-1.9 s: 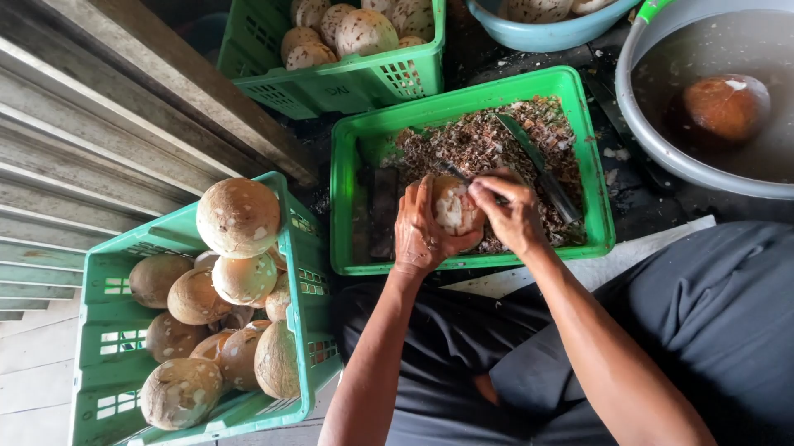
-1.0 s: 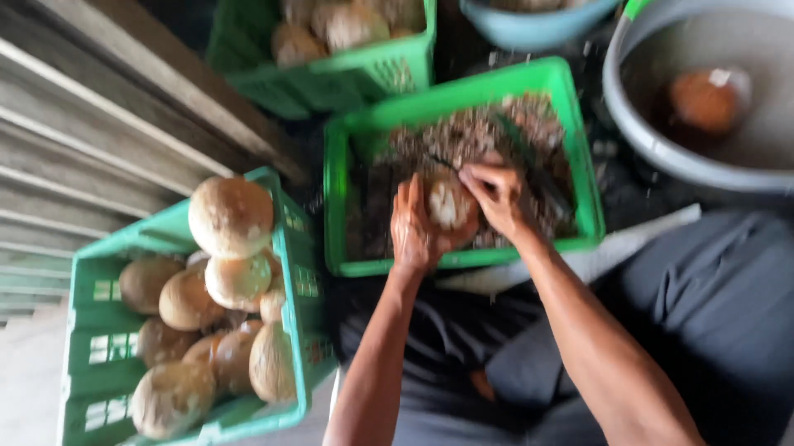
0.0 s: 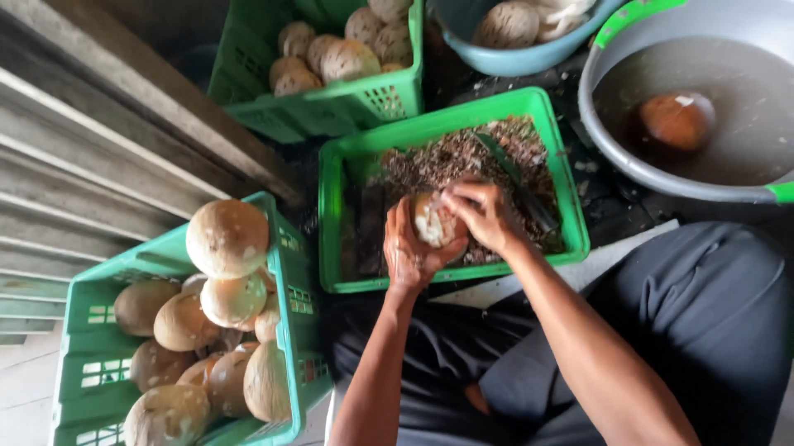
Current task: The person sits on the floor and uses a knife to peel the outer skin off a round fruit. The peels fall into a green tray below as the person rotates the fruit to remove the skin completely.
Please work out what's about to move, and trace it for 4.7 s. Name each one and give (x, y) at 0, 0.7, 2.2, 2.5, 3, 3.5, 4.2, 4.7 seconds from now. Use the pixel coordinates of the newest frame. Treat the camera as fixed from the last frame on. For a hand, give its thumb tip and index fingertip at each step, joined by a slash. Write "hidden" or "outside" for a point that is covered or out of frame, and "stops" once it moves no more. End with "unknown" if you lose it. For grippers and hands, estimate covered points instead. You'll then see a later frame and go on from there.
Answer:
small black peeling knife: (452, 195) (454, 180) (426, 196) (442, 192) (424, 193) (441, 180) (445, 187) (421, 201)
right hand: (440, 197)/(441, 203) (452, 187)/(459, 179) (437, 205)/(434, 197) (437, 201)/(438, 197) (420, 200)/(422, 204) (441, 185)/(443, 195) (440, 192)/(442, 187) (425, 203)/(422, 202)

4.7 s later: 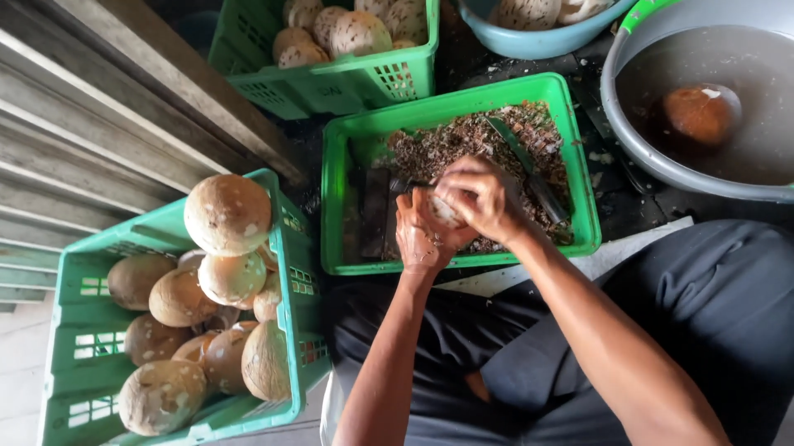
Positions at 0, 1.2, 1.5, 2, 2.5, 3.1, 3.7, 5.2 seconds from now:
small black peeling knife: (434, 187) (444, 184) (444, 182) (419, 189) (480, 171) (426, 180) (422, 179) (443, 181)
left hand: (476, 231)/(431, 188) (480, 235)/(430, 189) (479, 230)/(431, 186) (477, 229)/(432, 194) (484, 229)/(410, 191) (480, 227)/(428, 180) (480, 226)/(423, 182) (475, 214)/(421, 178)
right hand: (439, 189)/(436, 188) (446, 188)/(445, 181) (439, 186)/(437, 185) (432, 189)/(426, 188) (477, 172)/(474, 177) (432, 184)/(428, 180) (428, 182)/(428, 177) (447, 185)/(443, 182)

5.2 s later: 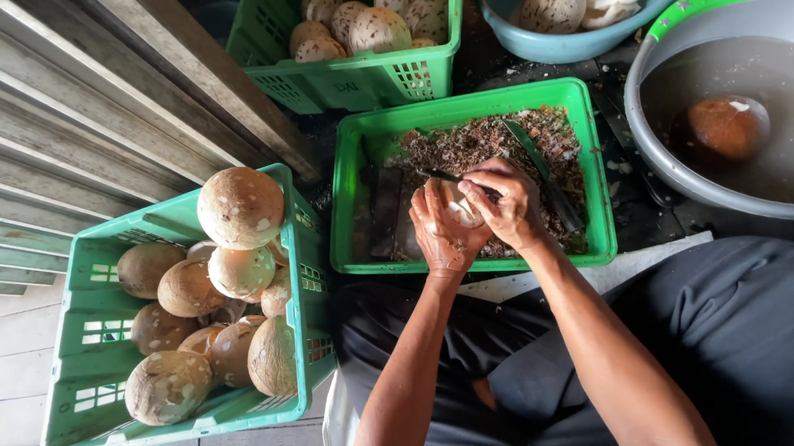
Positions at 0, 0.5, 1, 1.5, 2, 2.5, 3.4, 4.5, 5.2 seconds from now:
small black peeling knife: (459, 181) (477, 173) (470, 182) (439, 193) (455, 180) (455, 189) (467, 179) (459, 174) (472, 179)
left hand: (490, 215)/(436, 177) (497, 217)/(433, 178) (491, 235)/(440, 172) (486, 215)/(437, 178) (481, 216)/(432, 181) (488, 215)/(430, 167) (488, 226)/(436, 183) (489, 231)/(447, 176) (495, 228)/(449, 177)
right hand: (463, 186)/(459, 182) (471, 176)/(469, 176) (473, 191)/(472, 185) (444, 196)/(444, 192) (453, 187)/(450, 185) (464, 195)/(461, 191) (465, 186)/(465, 181) (467, 179)/(465, 176) (473, 183)/(472, 177)

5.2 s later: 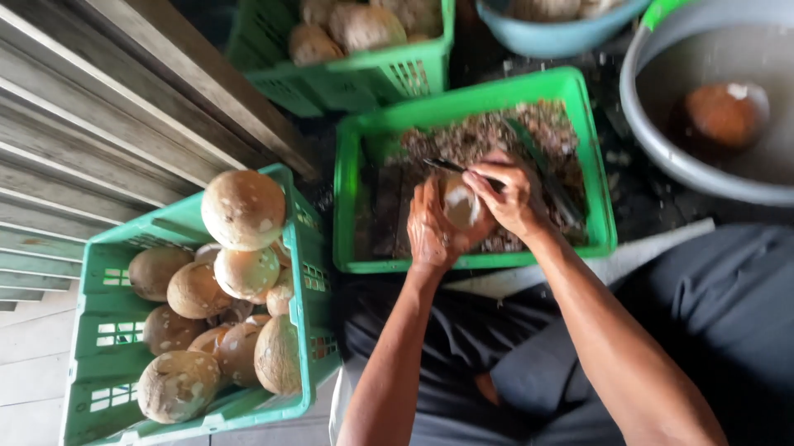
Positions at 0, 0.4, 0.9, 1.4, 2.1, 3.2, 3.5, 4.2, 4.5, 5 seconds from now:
small black peeling knife: (464, 172) (450, 170) (482, 161) (433, 174) (463, 175) (453, 171) (460, 171) (454, 160) (464, 157) (510, 155)
left hand: (489, 220)/(442, 171) (478, 213)/(437, 174) (482, 215)/(417, 162) (479, 212)/(440, 179) (477, 212)/(431, 170) (476, 207)/(444, 166) (473, 205)/(444, 167) (481, 207)/(446, 167) (475, 209)/(439, 163) (490, 216)/(442, 158)
right hand: (465, 176)/(465, 170) (458, 178)/(457, 175) (486, 171)/(490, 171) (443, 180)/(443, 177) (461, 185)/(455, 182) (448, 177)/(446, 174) (459, 181)/(461, 174) (452, 165)/(455, 161) (466, 164)/(466, 163) (510, 158)/(505, 166)

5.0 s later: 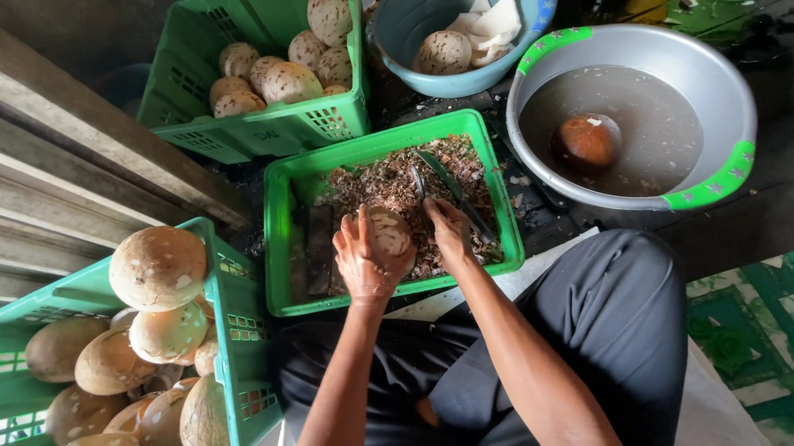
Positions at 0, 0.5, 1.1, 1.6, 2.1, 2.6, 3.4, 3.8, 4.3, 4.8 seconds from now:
small black peeling knife: (426, 197) (424, 196) (380, 207) (408, 207) (371, 214) (381, 210) (374, 215) (414, 197) (354, 224) (387, 207)
left hand: (412, 254)/(362, 205) (405, 267)/(362, 204) (405, 254)/(369, 209) (408, 270)/(349, 204) (407, 260)/(361, 212) (402, 268)/(359, 213) (407, 258)/(357, 218) (405, 258)/(358, 216) (407, 257)/(364, 221) (410, 249)/(354, 210)
right hand: (425, 200)/(423, 207) (424, 202)/(426, 203) (378, 211)/(381, 210) (405, 211)/(404, 214) (376, 218)/(376, 219) (382, 215)/(385, 209) (369, 219)/(371, 219) (414, 205)/(411, 206) (364, 223)/(362, 223) (377, 211)/(385, 203)

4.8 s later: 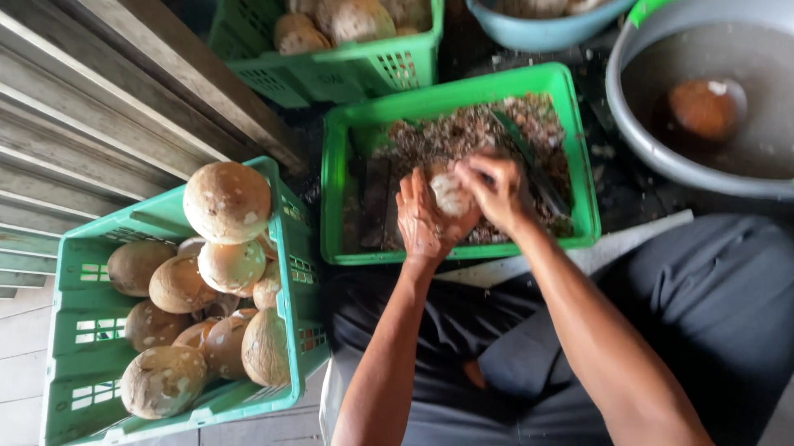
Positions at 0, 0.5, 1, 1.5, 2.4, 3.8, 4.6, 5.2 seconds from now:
small black peeling knife: (458, 167) (458, 163) (468, 167) (442, 165) (441, 165) (435, 174) (427, 182) (461, 166)
right hand: (448, 170)/(455, 163) (457, 169)/(461, 164) (464, 170)/(469, 166) (444, 175)/(443, 171) (450, 177)/(446, 171) (440, 179)/(438, 174) (433, 187)/(428, 180) (459, 170)/(458, 165)

